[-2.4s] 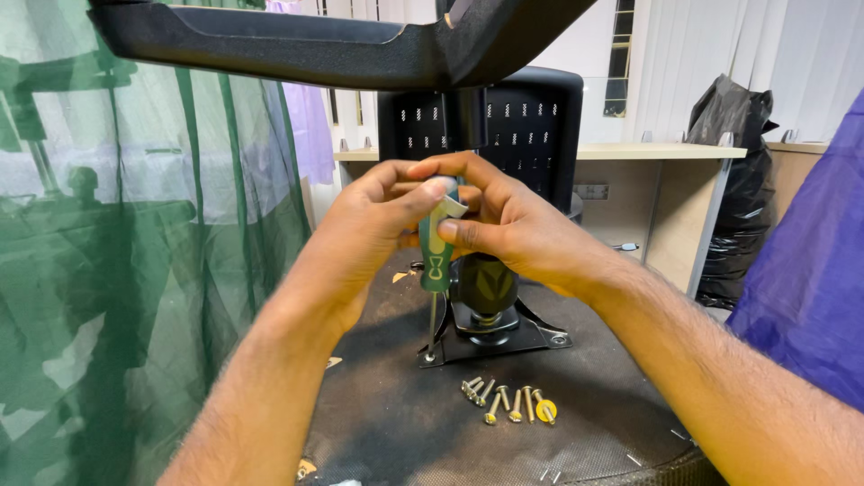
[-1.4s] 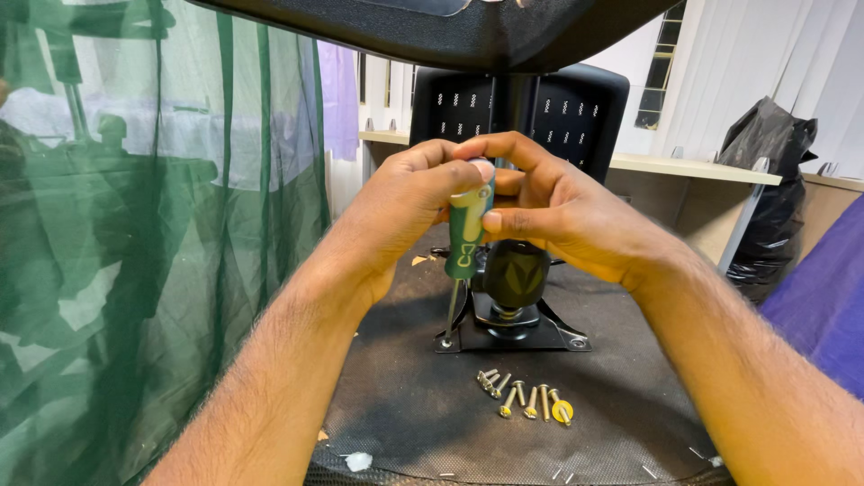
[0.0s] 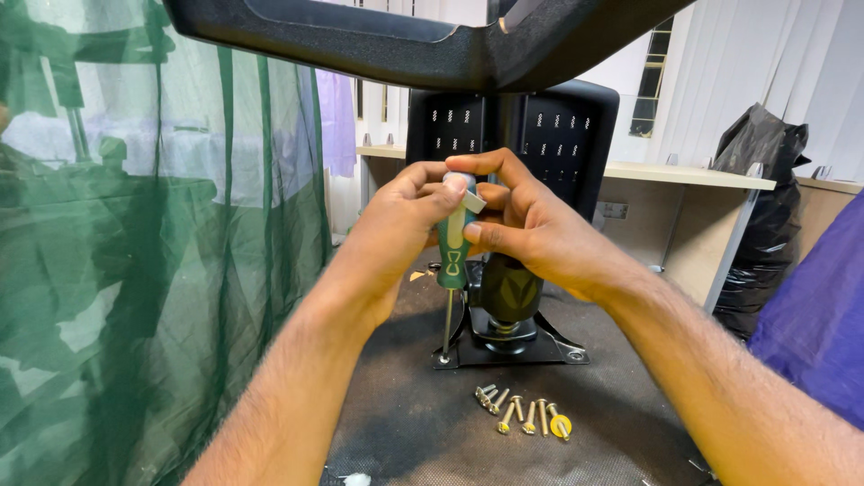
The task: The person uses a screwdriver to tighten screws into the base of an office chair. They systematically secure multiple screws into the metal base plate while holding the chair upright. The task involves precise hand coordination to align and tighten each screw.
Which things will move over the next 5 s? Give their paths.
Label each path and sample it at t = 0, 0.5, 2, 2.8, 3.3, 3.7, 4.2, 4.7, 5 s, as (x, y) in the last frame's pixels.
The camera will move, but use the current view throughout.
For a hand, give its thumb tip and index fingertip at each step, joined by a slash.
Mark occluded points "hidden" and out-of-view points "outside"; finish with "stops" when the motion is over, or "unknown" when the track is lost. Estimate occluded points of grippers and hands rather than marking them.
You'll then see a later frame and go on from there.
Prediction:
left hand: (458, 177)/(470, 175) (492, 188)/(448, 185) (499, 199)/(490, 189) (496, 194)/(444, 179) (465, 185)/(477, 192) (485, 184)/(459, 177) (477, 191)/(430, 184) (451, 187)/(473, 176) (455, 183)/(450, 154)
right hand: (466, 230)/(450, 167) (451, 243)/(461, 177) (477, 243)/(459, 184) (451, 245)/(458, 178) (474, 236)/(450, 179) (464, 234)/(454, 173) (441, 240)/(450, 171) (464, 238)/(443, 173) (449, 243)/(446, 168)

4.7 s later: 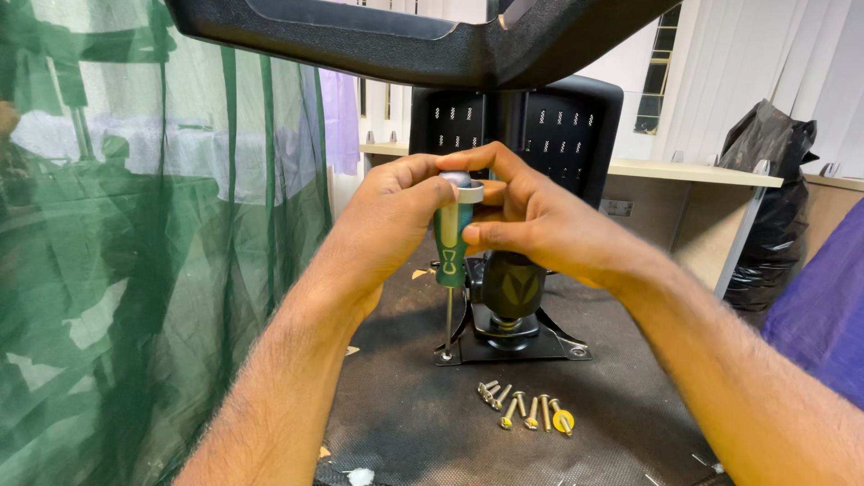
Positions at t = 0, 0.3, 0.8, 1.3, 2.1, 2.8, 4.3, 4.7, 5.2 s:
left hand: (450, 186)/(472, 174) (454, 182)/(448, 153) (469, 194)/(432, 149) (464, 194)/(475, 158) (472, 183)/(457, 177) (453, 183)/(465, 178) (460, 180)/(446, 183) (474, 194)/(460, 185) (465, 192)/(483, 188)
right hand: (463, 236)/(442, 172) (448, 241)/(445, 167) (444, 237)/(450, 168) (475, 242)/(460, 174) (445, 243)/(462, 171) (456, 233)/(449, 173) (452, 241)/(456, 169) (442, 247)/(460, 171) (475, 239)/(464, 177)

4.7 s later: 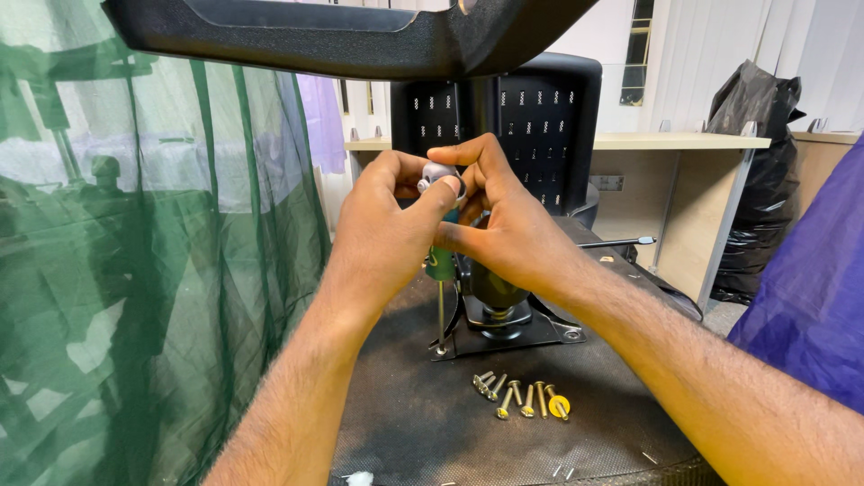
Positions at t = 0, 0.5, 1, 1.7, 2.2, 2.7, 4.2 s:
left hand: (452, 181)/(439, 173) (442, 179)/(462, 174) (435, 164)/(419, 172) (432, 181)/(432, 171) (428, 177)/(433, 165) (455, 171)/(434, 166) (448, 169)/(464, 170)
right hand: (425, 238)/(437, 159) (456, 227)/(441, 165) (434, 232)/(436, 161) (443, 235)/(421, 161) (437, 224)/(426, 161) (431, 240)/(431, 160) (458, 226)/(423, 163)

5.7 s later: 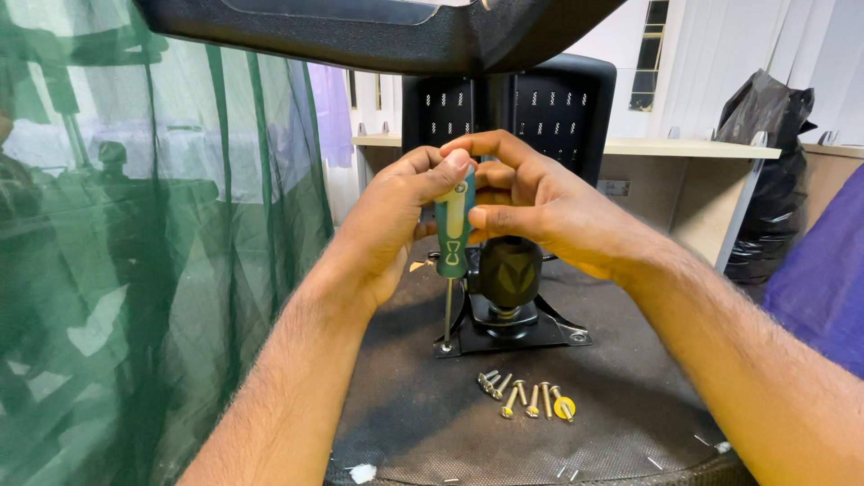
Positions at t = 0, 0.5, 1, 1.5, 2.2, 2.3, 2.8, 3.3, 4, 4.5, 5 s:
left hand: (459, 154)/(472, 168) (436, 141)/(463, 159) (478, 167)/(433, 160) (448, 160)/(473, 164) (480, 181)/(434, 169) (478, 178)/(438, 166) (440, 169)/(457, 172) (450, 169)/(448, 162) (454, 168)/(450, 166) (445, 171)/(475, 159) (479, 179)/(431, 168)
right hand: (468, 218)/(446, 157) (455, 211)/(449, 158) (437, 219)/(454, 168) (468, 224)/(442, 164) (436, 217)/(444, 151) (441, 218)/(454, 158) (461, 223)/(439, 152) (449, 217)/(441, 157) (429, 233)/(437, 164) (461, 221)/(433, 170) (435, 226)/(439, 167)

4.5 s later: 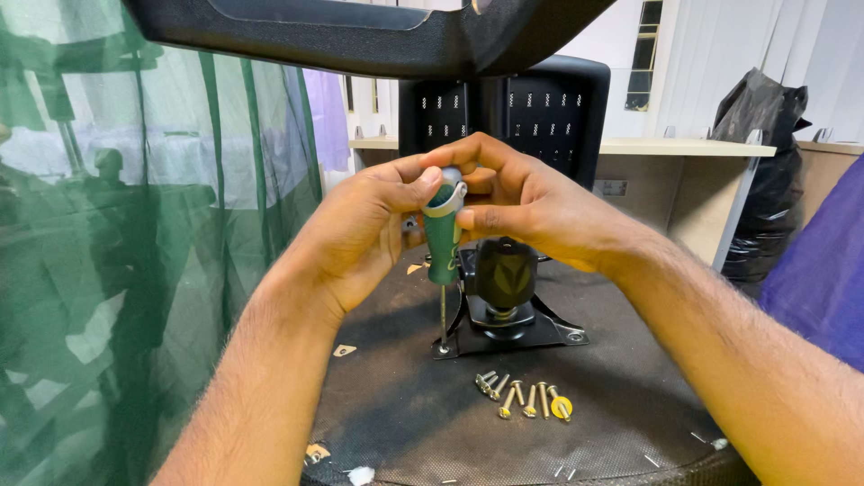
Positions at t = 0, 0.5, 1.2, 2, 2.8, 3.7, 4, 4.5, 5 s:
green-handled screwdriver: (444, 259) (441, 260) (442, 258) (448, 261) (451, 258) (646, 280) (644, 295) (644, 297) (652, 299)
left hand: (438, 173)/(467, 160) (473, 179)/(424, 170) (439, 171)/(466, 158) (475, 181)/(428, 176) (447, 164)/(476, 159) (467, 328)/(452, 312) (459, 326)/(449, 306) stops
right hand: (454, 222)/(426, 171) (430, 227)/(433, 169) (455, 220)/(418, 163) (437, 233)/(444, 169) (457, 227)/(417, 166) (584, 214)/(584, 233) (584, 235)/(589, 245) (579, 239)/(587, 250) (585, 241)/(594, 253)

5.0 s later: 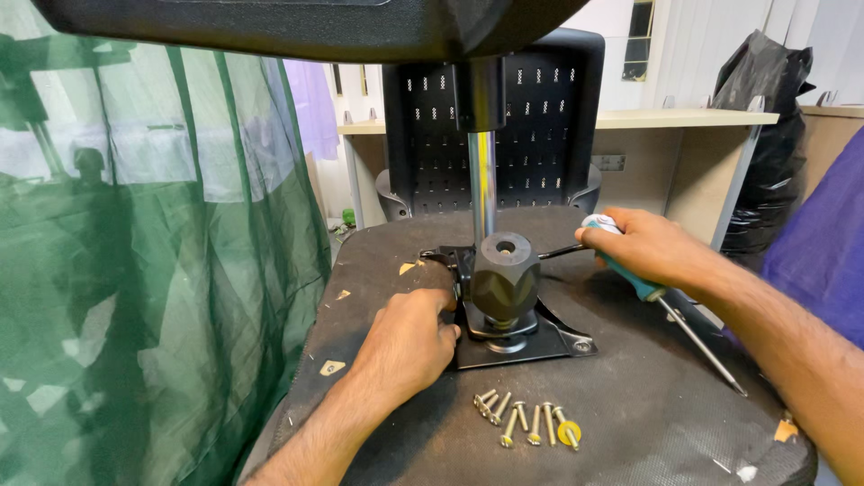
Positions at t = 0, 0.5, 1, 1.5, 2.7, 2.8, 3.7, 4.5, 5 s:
green-handled screwdriver: (655, 294) (646, 296) (643, 283) (646, 292) (648, 298) (650, 293) (556, 235) (593, 258) (597, 269)
short silver screw: (483, 397) (483, 397) (483, 397) (483, 397) (483, 397) (483, 397) (483, 397) (527, 355) (509, 357)
short silver screw: (489, 405) (489, 405) (489, 405) (489, 405) (489, 405) (489, 405) (489, 405) (532, 362) (518, 359)
left hand: (454, 330)/(449, 310) (455, 335)/(448, 314) (457, 333)/(449, 312) (455, 331)/(449, 316) (457, 332)/(451, 311) (457, 329)/(453, 306) (474, 407)/(478, 374) (520, 365)/(519, 344) (510, 427)/(484, 372)
right hand: (585, 236)/(594, 247) (575, 242)/(580, 252) (569, 231)/(578, 239) (571, 242)/(577, 246) (572, 247)/(582, 254) (576, 238)/(582, 250) (580, 166)/(543, 145) (598, 219)/(574, 171) (605, 245)/(574, 182)

